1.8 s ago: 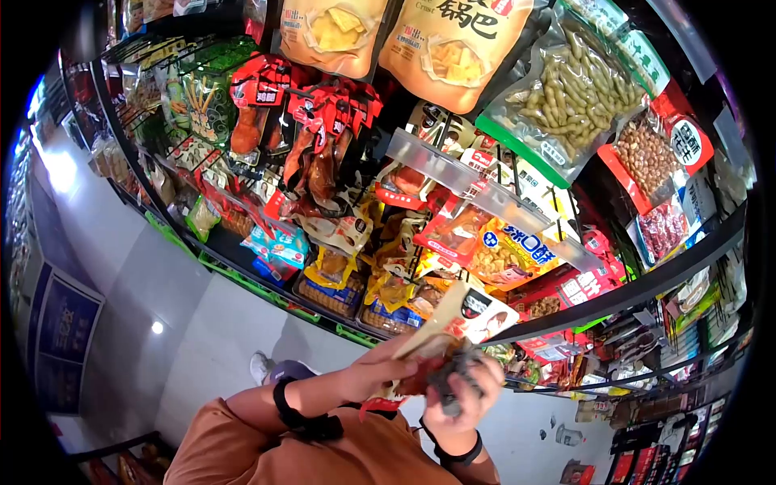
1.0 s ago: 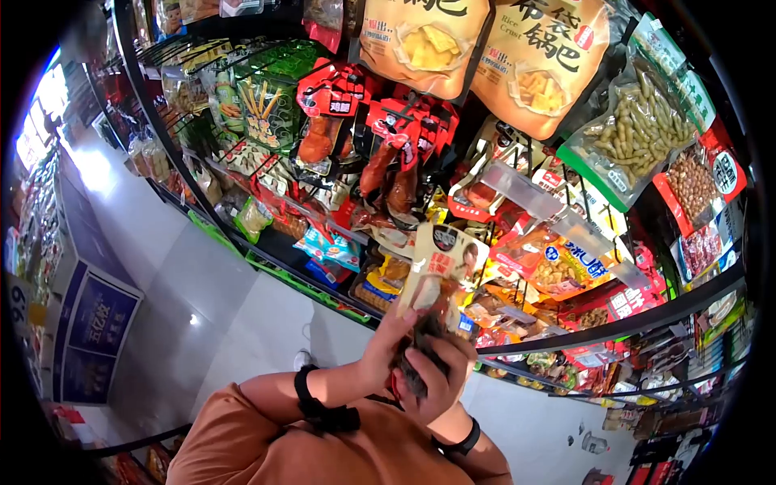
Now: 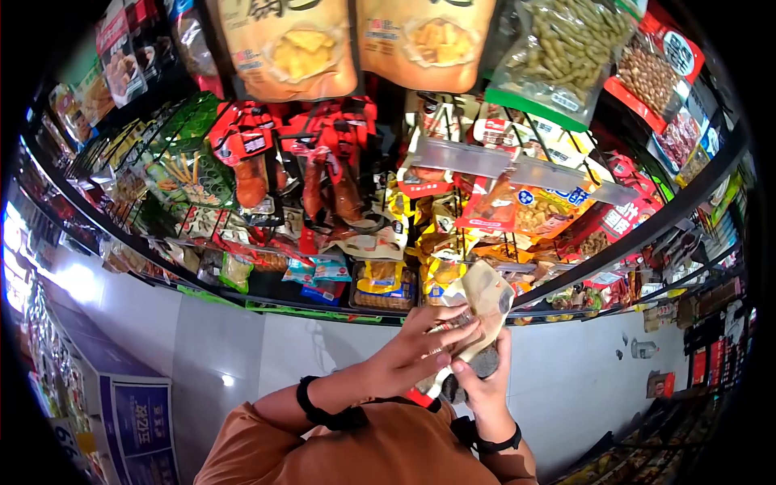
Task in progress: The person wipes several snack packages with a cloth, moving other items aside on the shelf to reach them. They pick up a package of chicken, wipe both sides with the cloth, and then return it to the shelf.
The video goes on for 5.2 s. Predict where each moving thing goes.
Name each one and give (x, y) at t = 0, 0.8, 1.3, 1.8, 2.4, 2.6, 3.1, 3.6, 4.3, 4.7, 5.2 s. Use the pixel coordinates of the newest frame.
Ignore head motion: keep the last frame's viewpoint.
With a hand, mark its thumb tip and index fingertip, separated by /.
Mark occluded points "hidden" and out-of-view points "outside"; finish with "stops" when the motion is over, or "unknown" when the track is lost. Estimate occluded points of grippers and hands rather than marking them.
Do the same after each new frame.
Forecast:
dark gray cloth: (475, 367) (534, 331) (475, 345) (445, 360) (459, 370) (481, 358) (486, 337) (480, 342) (483, 355) (514, 362) (539, 368)
beige and red chicken leg package: (463, 330) (495, 346) (450, 313) (436, 311) (448, 284) (450, 280) (353, 260) (350, 226) (348, 238) stops
beige and red chicken leg package: (430, 152) (430, 152) (430, 152) (430, 152) (430, 152) (430, 152) (430, 152) (430, 152) (430, 152) (433, 148) (438, 215)
left hand: (448, 355)/(465, 308) (499, 365)/(504, 322) (449, 336)/(447, 304) (422, 330)/(438, 304) (438, 284)/(461, 276) (453, 307)/(455, 283) (354, 269)/(376, 242) (345, 237)/(357, 216) (385, 279)/(399, 264) (447, 168)/(436, 145) (455, 224)/(439, 189)
right hand: (454, 360)/(480, 321) (510, 335)/(532, 316) (451, 360)/(467, 337) (423, 361)/(440, 344) (437, 381)/(446, 368) (469, 365)/(476, 345) (474, 338)/(480, 322) (470, 336)/(476, 325) (479, 349)/(485, 341) (505, 357)/(513, 347) (531, 363)/(537, 355)

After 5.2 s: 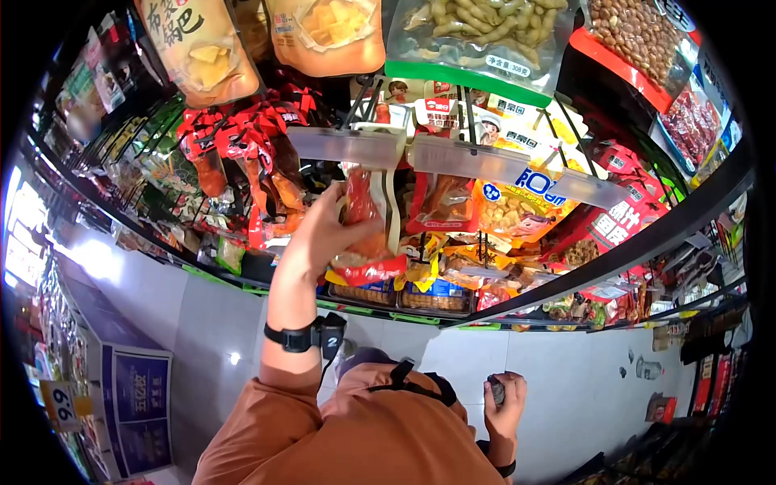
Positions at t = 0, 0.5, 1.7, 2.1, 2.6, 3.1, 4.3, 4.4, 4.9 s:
dark gray cloth: (496, 390) (479, 369) (232, 308) (269, 340) (449, 378) (422, 369) (313, 336) (324, 355) (507, 375)
beige and red chicken leg package: (370, 209) (381, 312) (241, 325) (262, 322) (411, 324) (416, 341) (283, 305) (296, 303) (417, 330)
left hand: (377, 219)/(368, 181) (388, 342)/(384, 290) (234, 348)/(250, 335) (263, 351)/(277, 331) (418, 351)/(423, 299) (382, 335)/(428, 320) (253, 319)/(311, 305) (277, 311)/(335, 292) (410, 341)/(434, 305)
right hand: (487, 383)/(496, 376) (467, 359)/(476, 349) (231, 302)/(227, 286) (262, 334)/(260, 316) (430, 373)/(454, 360) (406, 365)/(422, 350) (300, 329)/(300, 315) (311, 352)/(312, 334) (485, 363)/(501, 355)

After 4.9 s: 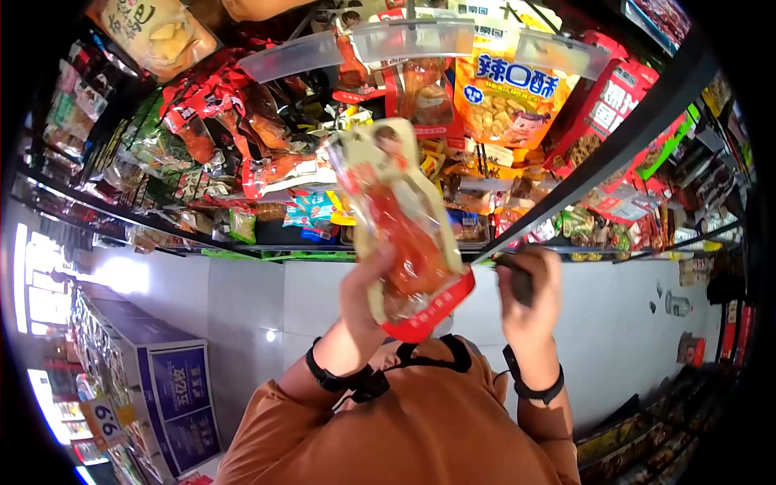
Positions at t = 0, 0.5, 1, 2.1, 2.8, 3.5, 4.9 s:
dark gray cloth: (519, 281) (427, 339) (300, 260) (208, 264) (409, 292) (416, 284) (402, 322)
beige and red chicken leg package: (400, 230) (428, 269) (307, 288) (254, 248) (418, 215) (292, 216) (290, 172)
left hand: (385, 234)/(415, 200) (387, 268)/(389, 217) (271, 329)/(291, 249) (181, 255)/(224, 239) (369, 212)/(425, 199) (281, 230)/(293, 196) (259, 169)/(269, 157)
right hand: (491, 270)/(507, 257) (404, 345)/(406, 314) (292, 254)/(283, 233) (208, 264)/(192, 248) (393, 302)/(383, 274) (405, 284)/(403, 268) (396, 317)/(398, 303)

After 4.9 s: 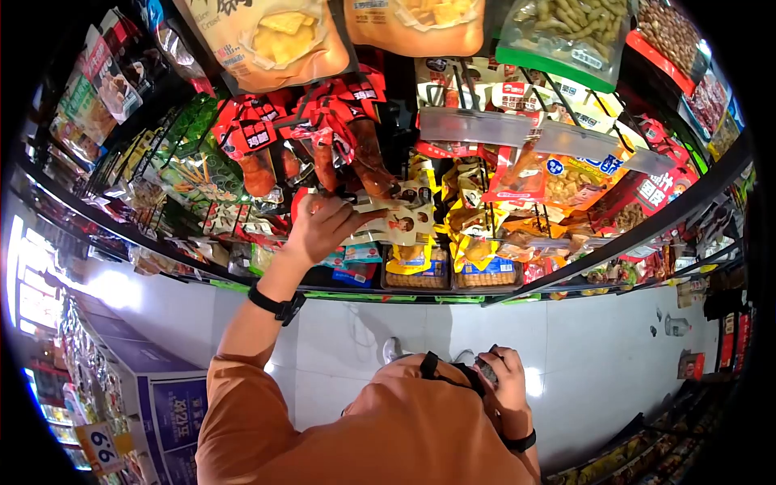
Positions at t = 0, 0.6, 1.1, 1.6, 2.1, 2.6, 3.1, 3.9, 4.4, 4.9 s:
dark gray cloth: (486, 370) (545, 369) (589, 391) (578, 387) (563, 388) (546, 383) (484, 360) (321, 348) (506, 367) (618, 371)
beige and red chicken leg package: (447, 119) (447, 119) (449, 111) (450, 150) (484, 192) (480, 278) (444, 337) (295, 309) (493, 313) (583, 335)
left hand: (348, 220)/(365, 209) (435, 230)/(439, 210) (453, 109)/(440, 98) (466, 141)/(449, 138) (501, 166)/(479, 158) (485, 289)/(469, 255) (443, 372)/(434, 333) (273, 313)/(303, 285) (461, 303)/(494, 290) (571, 325)/(572, 333)
right hand: (478, 366)/(484, 354) (535, 366)/(544, 355) (582, 385)/(589, 378) (570, 383)/(577, 375) (554, 388)/(561, 377) (536, 381)/(541, 370) (460, 357)/(467, 343) (310, 355)/(291, 336) (478, 363)/(495, 349) (607, 369)/(620, 356)

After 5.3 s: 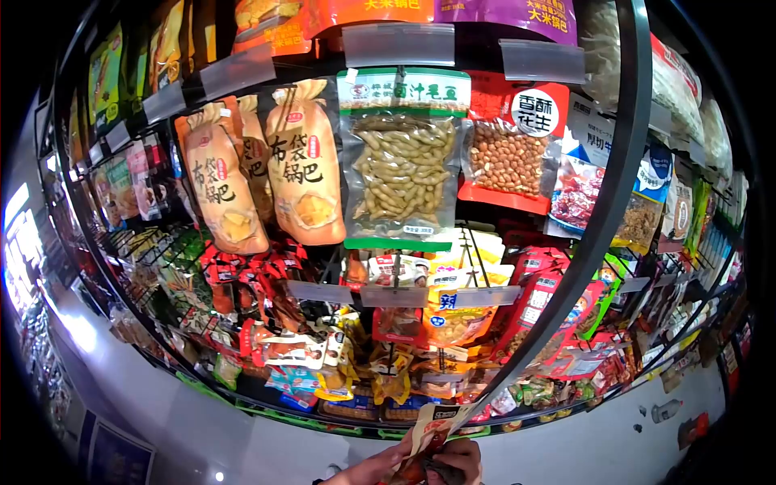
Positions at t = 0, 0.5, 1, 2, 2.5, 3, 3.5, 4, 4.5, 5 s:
dark gray cloth: (446, 472) hidden hidden hidden (349, 472) (346, 434) (494, 452) (468, 446) (375, 464) (270, 452)
beige and red chicken leg package: (428, 444) (384, 435) (383, 425) (423, 448) (330, 450) (341, 427) (447, 470) (427, 475) (345, 482) (249, 473)
left hand: (395, 449)/(422, 442) (330, 450)/(378, 433) (335, 452)/(388, 433) (388, 480)/(426, 457) (297, 453)/(343, 439) (326, 437)/(352, 411) (443, 470)/(462, 450) (422, 479)/(434, 461) outside/(353, 467) (242, 477)/(259, 465)
right hand: (428, 467)/(439, 454) (368, 469)/(377, 453) (365, 464)/(377, 450) outside/(419, 474) (329, 467)/(331, 454) (338, 429)/(339, 412) (475, 445)/(491, 435) (453, 437)/(466, 425) (361, 457)/(368, 444) (267, 443)/(261, 435)

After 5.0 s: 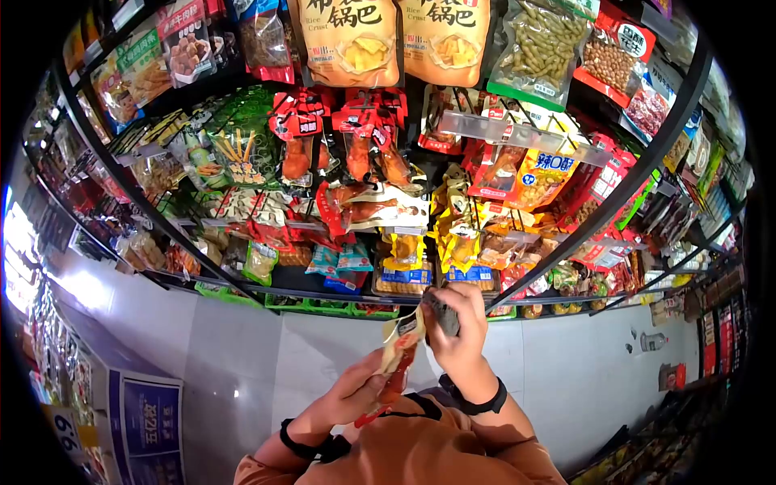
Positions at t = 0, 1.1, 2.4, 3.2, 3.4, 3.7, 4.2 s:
dark gray cloth: (443, 314) (577, 316) (374, 345) (285, 395) (371, 350) (531, 293) (617, 326)
beige and red chicken leg package: (395, 361) (547, 249) (354, 316) (259, 326) (315, 292) (465, 253) (602, 292)
left hand: (388, 371)/(406, 345) (544, 257)/(537, 244) (301, 357)/(343, 302) (242, 353)/(272, 322) (292, 309)/(333, 282) (457, 270)/(443, 238) (598, 278)/(603, 276)
right hand: (427, 307)/(436, 292) (564, 316)/(575, 300) (349, 348)/(350, 326) (287, 399)/(269, 399) (364, 368)/(354, 370) (514, 296)/(528, 278) (602, 336)/(615, 304)

